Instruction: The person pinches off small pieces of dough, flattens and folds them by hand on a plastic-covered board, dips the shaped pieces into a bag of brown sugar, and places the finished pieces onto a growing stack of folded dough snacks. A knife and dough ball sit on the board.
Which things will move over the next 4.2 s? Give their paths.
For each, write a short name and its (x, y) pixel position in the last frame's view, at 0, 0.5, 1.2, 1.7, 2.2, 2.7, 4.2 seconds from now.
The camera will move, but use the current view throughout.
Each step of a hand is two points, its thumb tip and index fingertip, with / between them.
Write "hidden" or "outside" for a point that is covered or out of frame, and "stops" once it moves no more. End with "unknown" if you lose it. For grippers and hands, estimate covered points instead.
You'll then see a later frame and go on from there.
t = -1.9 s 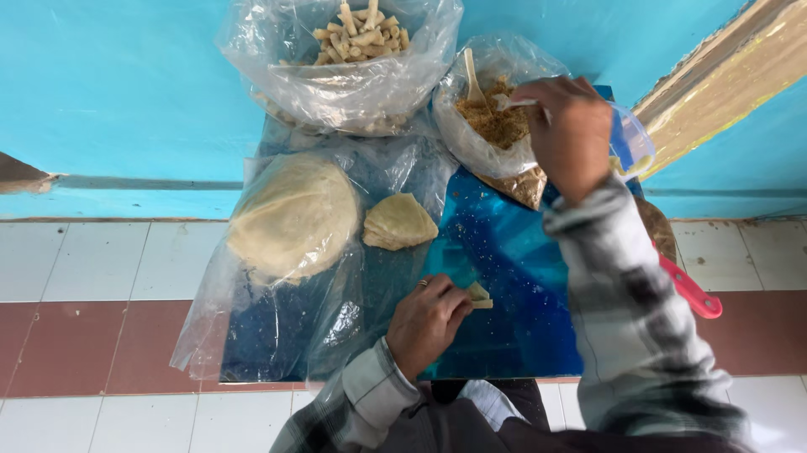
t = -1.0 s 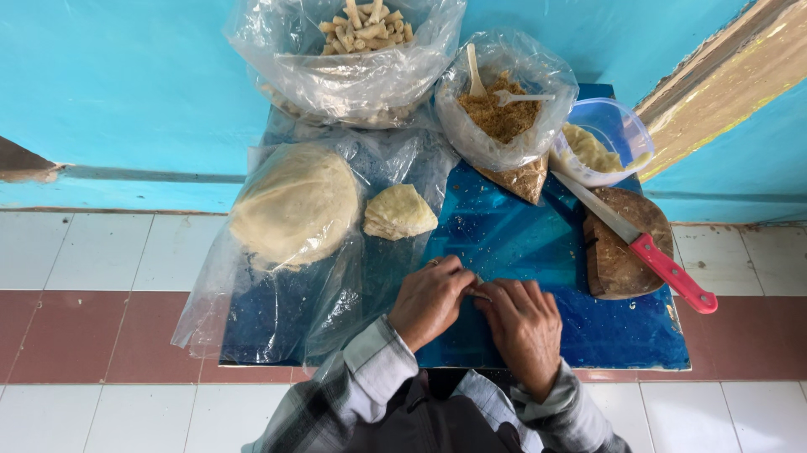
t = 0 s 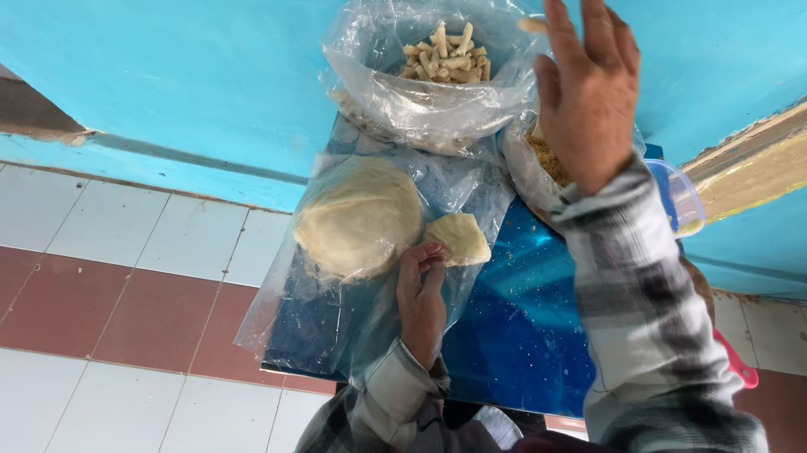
small dough wrapper: hidden (458, 227) (466, 226) (462, 199) (507, 333) stops
left hand: (437, 265)/(435, 250) (428, 252)/(430, 238) (456, 280)/(453, 242) (453, 276)/(449, 244) (479, 333)/(493, 307) (482, 367)/(489, 351) (481, 362)/(488, 341)
right hand: (548, 78)/(548, 39) (456, 242)/(454, 224) (457, 237)/(459, 226) (477, 191)/(469, 194) (528, 380)/(507, 349) (612, 231)/(625, 228) (557, 338)/(533, 311)

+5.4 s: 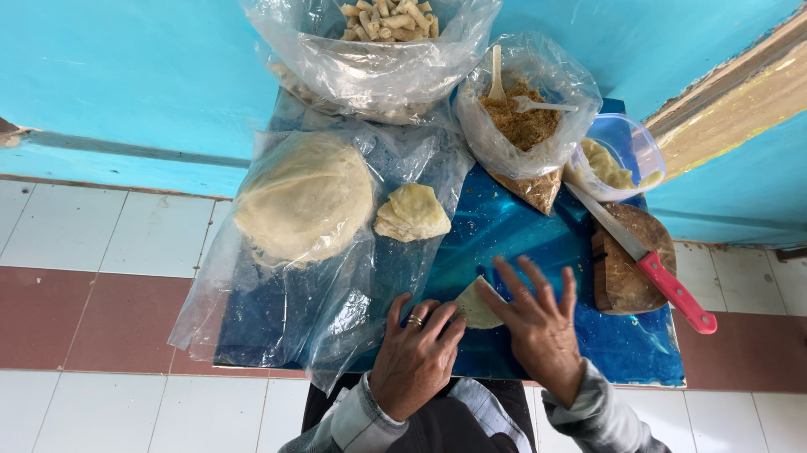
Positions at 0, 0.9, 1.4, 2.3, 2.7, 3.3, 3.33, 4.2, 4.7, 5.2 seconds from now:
small clear plastic spoon: (542, 106) (530, 103) (537, 126) (498, 302) (497, 306) (500, 308) (500, 307) (521, 132) stops
left hand: (458, 341)/(460, 320) (454, 343)/(460, 319) (455, 342)/(460, 319) (476, 321)/(472, 270) (474, 320)/(470, 281) (470, 324)/(466, 302) (468, 324)/(464, 302) (479, 326)/(478, 309) (447, 312)/(442, 312) (465, 328)/(461, 312)
right hand: (518, 309)/(482, 288) (552, 97)/(531, 98) (543, 118)/(541, 118) (511, 311)/(504, 297) (516, 317)/(506, 303) (517, 316)/(513, 304) (515, 316)/(512, 304) (571, 160)/(577, 129) (500, 315)/(509, 312) (496, 318)/(507, 311)

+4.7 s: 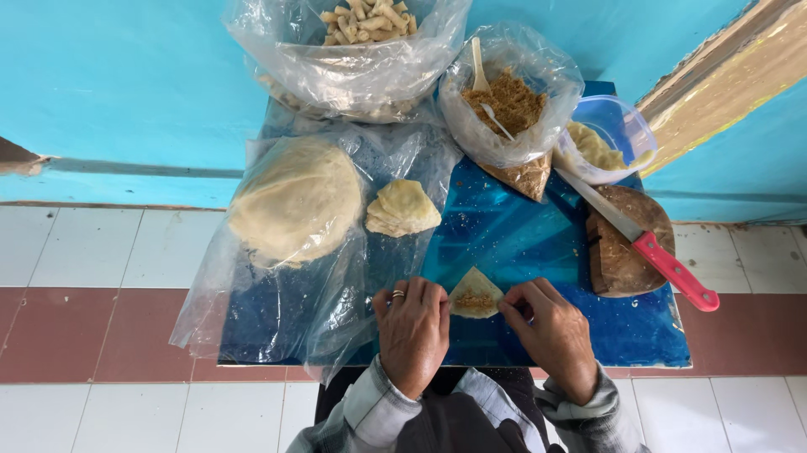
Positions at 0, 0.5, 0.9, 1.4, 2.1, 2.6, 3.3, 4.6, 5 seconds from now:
small dough wrapper: (475, 294) (477, 295) (472, 292) (471, 288) (472, 282) (474, 283) (472, 280) (471, 244) outside
left hand: (447, 304)/(441, 304) (465, 319)/(460, 302) (463, 319)/(468, 302) (458, 303)/(463, 296) (460, 304)/(466, 291) (467, 295)/(467, 293) (462, 299)/(469, 282) (403, 229)/(412, 217) (376, 225)/(371, 208)
right hand: (500, 304)/(510, 300) (497, 307)/(507, 300) (483, 318)/(491, 296) (477, 307)/(475, 293) (479, 306)/(474, 294) (477, 315)/(478, 299) (479, 298)/(481, 290) (473, 256)/(474, 223) (425, 88)/(425, 60)

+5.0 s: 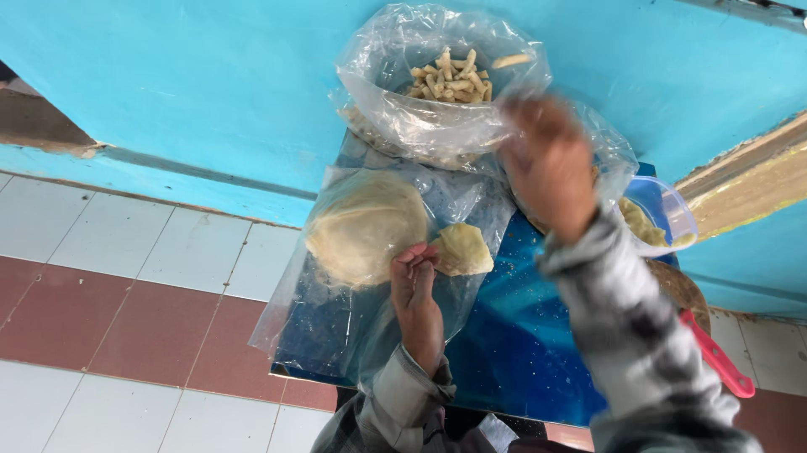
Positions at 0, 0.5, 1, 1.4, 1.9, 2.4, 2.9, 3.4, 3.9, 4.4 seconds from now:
small dough wrapper: hidden (466, 232) (504, 318) (513, 331) (511, 332) (513, 334) (513, 332) (507, 332) stops
left hand: (427, 264)/(424, 247) (464, 278)/(466, 246) (482, 307)/(493, 291) (488, 354)/(492, 337) (483, 348)/(485, 332) (490, 359)/(495, 339) (490, 354)/(495, 340) (491, 311)/(492, 312) (494, 323)/(494, 317) (490, 327)/(493, 317)
right hand: (500, 152)/(505, 129) (476, 227)/(472, 224) (527, 333)/(517, 314) (616, 295)/(617, 279) (613, 249)/(625, 243) (552, 347)/(516, 312) (554, 340)/(516, 309) (515, 321)/(513, 304) (501, 330)/(506, 319) (517, 327)/(511, 314)

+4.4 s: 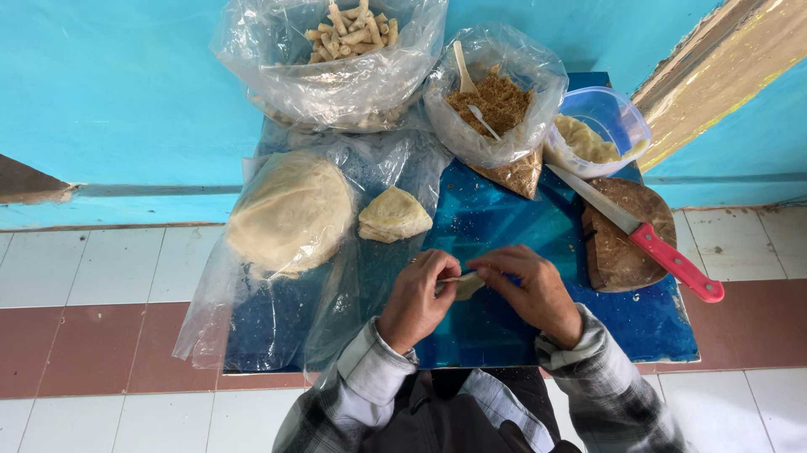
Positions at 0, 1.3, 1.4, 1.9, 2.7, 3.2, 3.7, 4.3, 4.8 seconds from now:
small clear plastic spoon: (483, 121) (483, 121) (483, 121) (483, 121) (483, 121) (483, 121) (483, 121) (498, 116) (519, 120)
small dough wrapper: (464, 284) (471, 301) (473, 292) (472, 287) (484, 290) (477, 288) (475, 290) stops
left hand: (455, 282)/(453, 272) (472, 303)/(462, 266) (462, 303)/(453, 259) (455, 316)/(461, 299) (473, 317)/(468, 293) (474, 320)/(470, 300) (471, 321)/(465, 315) (457, 305)/(454, 296) (444, 289)/(444, 280)
right hand: (481, 276)/(474, 264) (482, 280)/(481, 275) (471, 265)/(475, 263) (589, 163)/(605, 150) (508, 289)/(471, 265) (531, 266)/(492, 245) (528, 133)/(526, 116) (515, 106)/(511, 112) (539, 111)/(540, 120)

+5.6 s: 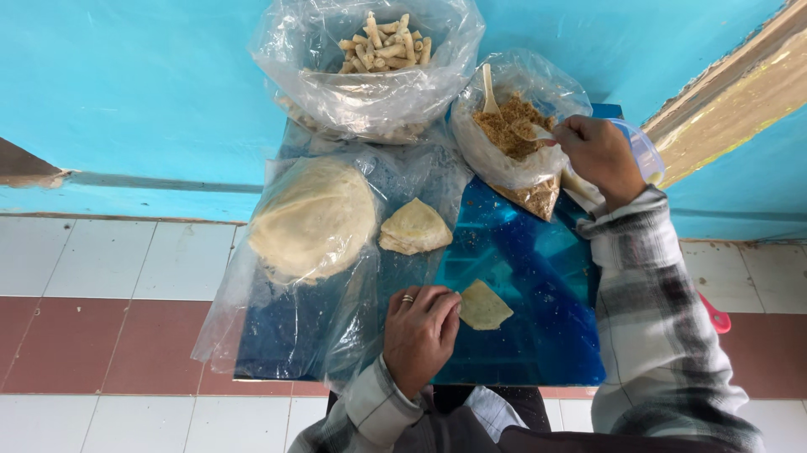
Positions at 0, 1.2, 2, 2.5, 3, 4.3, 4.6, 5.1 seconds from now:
small clear plastic spoon: (538, 135) (499, 305) (531, 129) stops
left hand: (457, 308)/(459, 300) (471, 298)/(460, 264) (456, 314)/(449, 311) (458, 310)/(449, 309) (469, 321)/(466, 310) (465, 318)/(467, 304) stops
right hand: (557, 128)/(558, 135) (511, 299)/(509, 293) (526, 243)/(529, 244) (495, 314)/(506, 307) (489, 328)/(498, 309) (483, 317)/(475, 305) (480, 304)/(483, 294) (482, 303)/(483, 291)

